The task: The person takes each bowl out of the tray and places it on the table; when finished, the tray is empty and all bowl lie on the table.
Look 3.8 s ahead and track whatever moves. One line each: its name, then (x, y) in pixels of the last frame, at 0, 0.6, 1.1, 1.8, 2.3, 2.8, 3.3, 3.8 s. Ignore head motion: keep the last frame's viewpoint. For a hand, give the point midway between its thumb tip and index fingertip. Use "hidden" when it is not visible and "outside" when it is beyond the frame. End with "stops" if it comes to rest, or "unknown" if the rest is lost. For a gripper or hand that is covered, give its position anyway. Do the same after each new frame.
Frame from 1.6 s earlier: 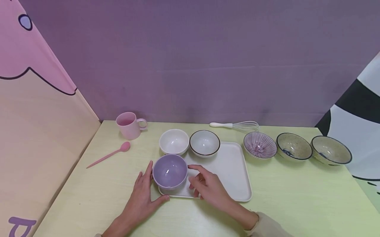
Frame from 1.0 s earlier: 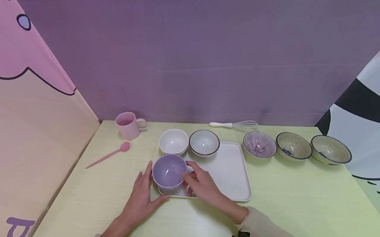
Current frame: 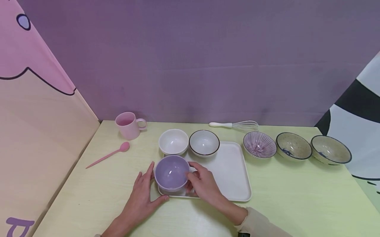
purple bowl: (172, 174) (186, 176) (201, 175) (222, 178) (240, 179) (264, 180) (290, 182) (317, 182)
left hand: (169, 177) (175, 183) (174, 183) unknown
right hand: (194, 167) (207, 170) (222, 170) (243, 174) (259, 173) (283, 175) (312, 177) (340, 181)

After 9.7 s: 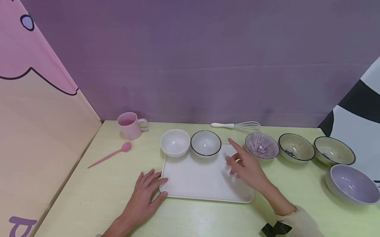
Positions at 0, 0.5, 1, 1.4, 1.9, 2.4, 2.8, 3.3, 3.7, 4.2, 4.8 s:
white bowl with dark rim: (206, 144) (206, 144) (206, 144) (206, 144) (206, 144) (206, 146) (211, 147) (217, 152) (225, 158) (242, 166) (266, 177)
right hand: (233, 147) (225, 143) (221, 140) (220, 140) (223, 141) (224, 142) (229, 144) (236, 149) (244, 154) (260, 162) (283, 173)

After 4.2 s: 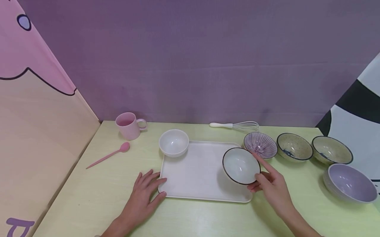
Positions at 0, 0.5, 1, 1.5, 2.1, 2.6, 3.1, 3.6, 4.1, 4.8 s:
white bowl with dark rim: (241, 166) (264, 177) (282, 181) (294, 181) (304, 181) (307, 180) stops
right hand: (259, 162) (281, 172) (299, 178) (311, 180) (324, 180) (327, 179) (328, 179) (327, 179) (328, 179) (304, 168)

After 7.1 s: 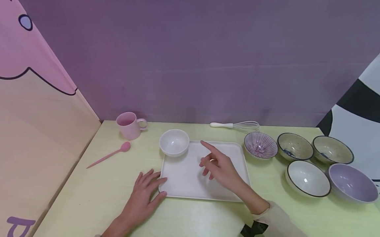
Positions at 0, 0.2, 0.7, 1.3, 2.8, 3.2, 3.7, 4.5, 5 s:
plain white bowl: (175, 143) (175, 143) (175, 143) (175, 143) (181, 142) (189, 143) (205, 148) (234, 166) (253, 173)
right hand: (207, 150) (203, 146) (200, 141) (191, 138) (200, 137) (209, 139) (225, 144) (252, 161) (271, 167)

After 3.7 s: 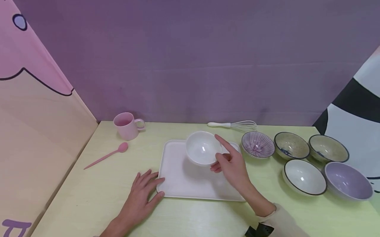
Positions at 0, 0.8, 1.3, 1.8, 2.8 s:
plain white bowl: (203, 148) (232, 166) (251, 172) (264, 175) (267, 176)
right hand: (222, 144) (250, 160) (268, 167) (281, 172) (286, 174)

